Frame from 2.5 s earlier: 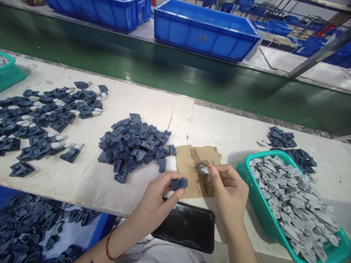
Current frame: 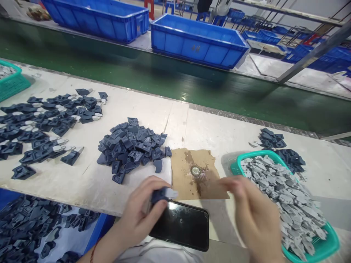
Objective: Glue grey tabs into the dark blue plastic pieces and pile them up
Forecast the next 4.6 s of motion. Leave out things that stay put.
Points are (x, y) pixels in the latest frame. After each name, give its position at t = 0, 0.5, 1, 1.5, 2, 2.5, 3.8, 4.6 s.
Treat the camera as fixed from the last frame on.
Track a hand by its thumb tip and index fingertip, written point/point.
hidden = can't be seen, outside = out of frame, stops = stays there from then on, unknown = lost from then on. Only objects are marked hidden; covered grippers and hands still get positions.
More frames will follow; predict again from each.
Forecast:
dark blue plastic piece: (160, 195) (67, 169) stops
grey tab: (172, 194) (78, 165) stops
dark blue plastic piece: hidden hidden (120, 177) (119, 183) (166, 183) (169, 185) (172, 188) (168, 189)
grey tab: hidden hidden hidden (204, 170) (197, 172) (196, 171) (180, 182) (177, 185)
left hand: (161, 197)/(169, 192) (83, 165)/(75, 162) (121, 184)/(121, 174) (116, 186)/(115, 184) (171, 187)/(172, 175) (174, 188)/(176, 182) (177, 190)/(180, 186) (175, 188)/(177, 191)
right hand: (231, 185)/(220, 189) (248, 180)/(244, 178) unknown

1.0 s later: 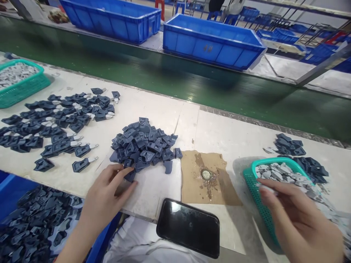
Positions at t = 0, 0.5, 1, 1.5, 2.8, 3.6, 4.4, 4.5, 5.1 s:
dark blue plastic piece: (130, 175) (129, 181) (176, 184) (179, 187) (182, 190) (178, 191) (131, 187) (94, 173) (78, 163)
grey tab: hidden (215, 173) (208, 176) (207, 174) (191, 185) (187, 188) (138, 185) (98, 169) (84, 156)
left hand: (131, 182)/(132, 172) (128, 184)/(126, 182) (182, 189)/(182, 177) (184, 190)/(186, 184) (188, 192)/(190, 189) (186, 190)/(187, 194) (137, 186)/(143, 178) (104, 173)/(106, 158) (114, 150)/(114, 136)

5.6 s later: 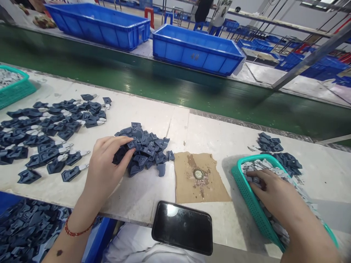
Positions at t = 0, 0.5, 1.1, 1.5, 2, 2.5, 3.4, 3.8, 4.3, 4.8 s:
dark blue plastic piece: (126, 148) (156, 185) (171, 186) (171, 185) (170, 184) (170, 184) (172, 187) (172, 187) (172, 188) (172, 191)
grey tab: hidden hidden (233, 180) (210, 173) (200, 174) (199, 173) (182, 188) (180, 189) (177, 190) (183, 188)
left hand: (131, 148)/(133, 142) (151, 189)/(161, 179) (170, 189)/(177, 183) (172, 188)/(176, 184) (173, 188)/(176, 182) (174, 186)/(178, 180) (170, 184)/(181, 189) (171, 184)/(181, 191) (173, 185)/(179, 196) (175, 192)/(180, 191)
right hand: (248, 178)/(243, 176) (251, 182)/(251, 176) (231, 185)/(234, 178) (210, 177)/(212, 172) (204, 181)/(201, 177) (203, 180)/(201, 177) (186, 188)/(185, 188) (183, 190)/(180, 190) (182, 193)/(178, 194) (186, 185)/(185, 195)

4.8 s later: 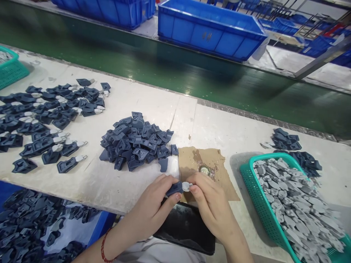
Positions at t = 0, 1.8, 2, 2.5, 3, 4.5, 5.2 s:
dark blue plastic piece: (174, 189) (71, 148) stops
grey tab: (186, 186) hidden hidden hidden (83, 139) stops
dark blue plastic piece: hidden hidden (106, 144) (99, 149) (88, 157) (179, 188) (177, 185)
grey tab: hidden (252, 188) (229, 184) (218, 177) (209, 172) (208, 170) (216, 169)
left hand: (178, 190)/(183, 189) (88, 145)/(79, 132) (104, 149)/(107, 139) (104, 149)/(104, 147) (93, 158)/(90, 148) (181, 191)/(188, 184) (178, 187)/(187, 181)
right hand: (190, 184)/(189, 194) (248, 190)/(243, 177) (228, 186)/(223, 177) (222, 173)/(215, 177) (211, 173)/(205, 172) (212, 172)/(206, 170) (220, 169)/(215, 168)

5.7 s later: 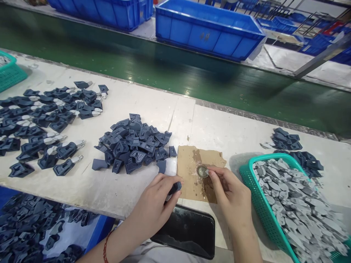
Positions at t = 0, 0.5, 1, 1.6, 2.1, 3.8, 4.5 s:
dark blue plastic piece: (175, 188) (175, 187) (174, 185) (176, 186) (175, 187) (61, 182) (71, 155)
grey tab: (207, 172) (210, 179) (208, 172) (186, 183) (182, 184) (74, 180) (82, 146)
left hand: (176, 190)/(185, 184) (179, 192)/(184, 181) (178, 188)/(183, 182) (182, 189)/(185, 184) (180, 190)/(186, 188) (91, 168)/(83, 176) (88, 150)/(84, 139)
right hand: (211, 173)/(205, 171) (213, 175)/(208, 177) (213, 173)/(208, 173) (190, 181)/(185, 182) (185, 184)/(180, 186) unknown

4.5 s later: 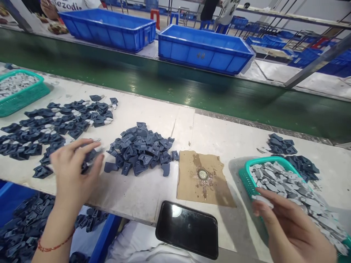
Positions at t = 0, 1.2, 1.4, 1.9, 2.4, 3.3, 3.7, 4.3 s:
dark blue plastic piece: (90, 156) (94, 140) stops
grey tab: (99, 149) (102, 136) stops
dark blue plastic piece: hidden (117, 153) (121, 155) (166, 190) (177, 189) (174, 191) (175, 188) (175, 191)
grey tab: hidden (215, 189) (214, 183) (206, 174) (202, 172) (209, 174) (213, 174) (208, 179)
left hand: (103, 153)/(100, 143) (119, 160)/(115, 145) (123, 160)/(119, 147) (164, 194)/(165, 181) (181, 194)/(180, 181) (178, 192)/(181, 181) (178, 191)/(182, 185) (177, 192)/(186, 186)

